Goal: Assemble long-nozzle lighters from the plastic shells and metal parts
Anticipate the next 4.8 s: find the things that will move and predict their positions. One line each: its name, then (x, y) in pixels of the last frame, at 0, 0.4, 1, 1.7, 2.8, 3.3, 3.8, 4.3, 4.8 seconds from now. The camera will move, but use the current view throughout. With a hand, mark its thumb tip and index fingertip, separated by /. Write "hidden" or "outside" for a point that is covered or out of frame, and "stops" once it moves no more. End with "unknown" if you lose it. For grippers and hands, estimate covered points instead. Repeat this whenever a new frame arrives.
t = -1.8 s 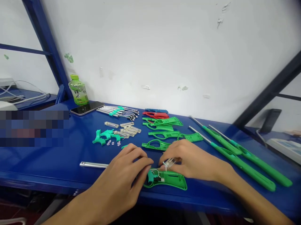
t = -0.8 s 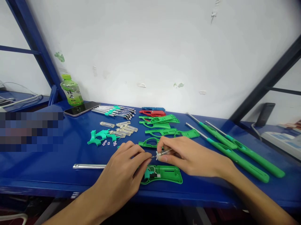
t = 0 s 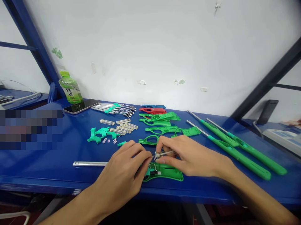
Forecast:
clear plastic gas tank: (163, 154) (163, 155) (162, 155) (163, 152) (164, 151) (164, 152) (163, 152) (167, 163) (165, 168)
left hand: (148, 157)/(153, 161) (148, 157)/(153, 161) (149, 158)/(153, 163) (146, 154)/(151, 158) (146, 154)/(151, 156) (147, 153)/(152, 157) (147, 153)/(153, 156) (136, 164)/(149, 157) (148, 177)/(157, 171)
right hand: (156, 162)/(161, 158) (155, 162)/(160, 159) (156, 163)/(167, 162) (158, 159)/(160, 157) (158, 156)/(161, 157) (158, 157)/(161, 158) (158, 157)/(157, 156) (166, 169)/(159, 162) (166, 169)/(159, 167)

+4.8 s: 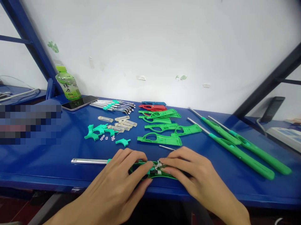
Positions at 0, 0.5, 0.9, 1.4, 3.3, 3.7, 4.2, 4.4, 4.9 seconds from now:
green lighter body with metal nozzle: (149, 170) (149, 168) (149, 167) (150, 168) hidden (134, 163) (137, 164) (137, 166) (134, 169)
green plastic shell half: (160, 139) (160, 139) (160, 139) (160, 139) (197, 119) (185, 134) (162, 162) (157, 164) (153, 169)
right hand: (165, 167)/(158, 165) (166, 169)/(158, 165) (166, 168)/(157, 163) (174, 165)/(164, 157) (205, 125)/(201, 122) unknown

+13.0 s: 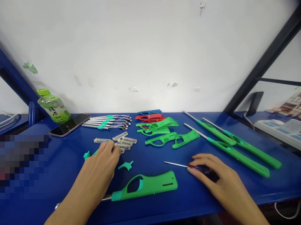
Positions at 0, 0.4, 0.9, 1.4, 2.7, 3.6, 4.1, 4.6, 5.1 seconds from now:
green lighter body with metal nozzle: (133, 189) (133, 189) (133, 189) (133, 189) (133, 189) (133, 189) (155, 182) (142, 189) (139, 188)
green plastic shell half: (150, 185) (150, 185) (150, 185) (150, 185) (150, 185) (150, 185) (171, 181) (170, 180) (174, 182)
screwdriver with red-purple handle: (190, 167) (194, 162) hidden (196, 140) hidden hidden hidden hidden (202, 156)
tiny screw: hidden hidden (147, 147) (154, 152) (156, 153) (164, 160) (171, 168) (177, 174) hidden
left hand: (110, 153)/(117, 156) (119, 153)/(123, 158) (144, 150)/(142, 159) (150, 155)/(150, 162) (152, 155)/(153, 162) (157, 162)/(160, 168) (166, 169)/(169, 174) (169, 173)/(173, 177) (168, 173)/(172, 181)
right hand: (191, 166)/(191, 167) (195, 164)/(196, 162) (234, 124)/(218, 137) (196, 119)/(195, 139) (192, 121)/(195, 141) (198, 127)/(201, 127) (188, 129)/(186, 110) (192, 136)/(181, 134) (189, 151)/(180, 155)

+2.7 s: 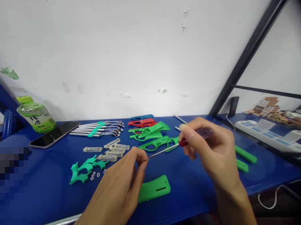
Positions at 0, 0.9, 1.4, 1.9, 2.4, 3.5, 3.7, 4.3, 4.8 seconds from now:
green lighter body with metal nozzle: (141, 194) (141, 194) (150, 188) (138, 196) stops
green plastic shell half: (151, 189) (151, 189) (162, 186) (162, 184) (167, 186) stops
screwdriver with red-purple handle: (182, 142) (186, 147) (180, 144) (178, 154) (176, 161) (176, 163) (178, 167) (176, 167) (175, 167)
tiny screw: (148, 158) (157, 165) (164, 172) (169, 178) hidden hidden hidden hidden hidden
left hand: (144, 161)/(145, 168) (150, 167)/(153, 173) (159, 174)/(162, 178) (161, 178)/(166, 181) (162, 178)/(165, 185) (163, 177)/(166, 183) (164, 175)/(168, 182) (164, 175)/(169, 182) (164, 176)/(171, 180)
right hand: (178, 127)/(182, 144) (183, 132)/(186, 132) (175, 134)/(172, 117) (179, 141)/(168, 139) (177, 154)/(170, 158) (161, 158)/(177, 158) (175, 152)/(171, 158) (174, 152)/(175, 159) (170, 155)/(168, 160)

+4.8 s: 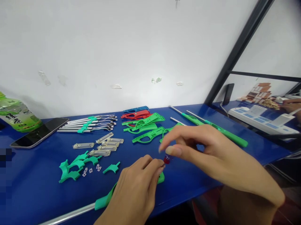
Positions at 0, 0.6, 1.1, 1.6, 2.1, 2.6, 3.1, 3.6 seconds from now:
screwdriver with red-purple handle: (167, 159) (167, 159) (169, 161) (167, 160) (167, 162) (166, 159) (168, 152) (169, 156)
left hand: (157, 167)/(165, 170) (158, 167)/(166, 169) (159, 169)/(166, 172) (159, 169)/(165, 172) (159, 170)/(166, 174) (157, 169)/(164, 175) (153, 170)/(162, 177) (152, 170)/(162, 173)
right hand: (161, 147)/(160, 152) (165, 146)/(170, 158) (164, 149)/(172, 160) (165, 153)/(174, 160) (163, 153)/(185, 159) (157, 159)/(171, 155) (155, 159)/(174, 156) (160, 163)/(179, 160)

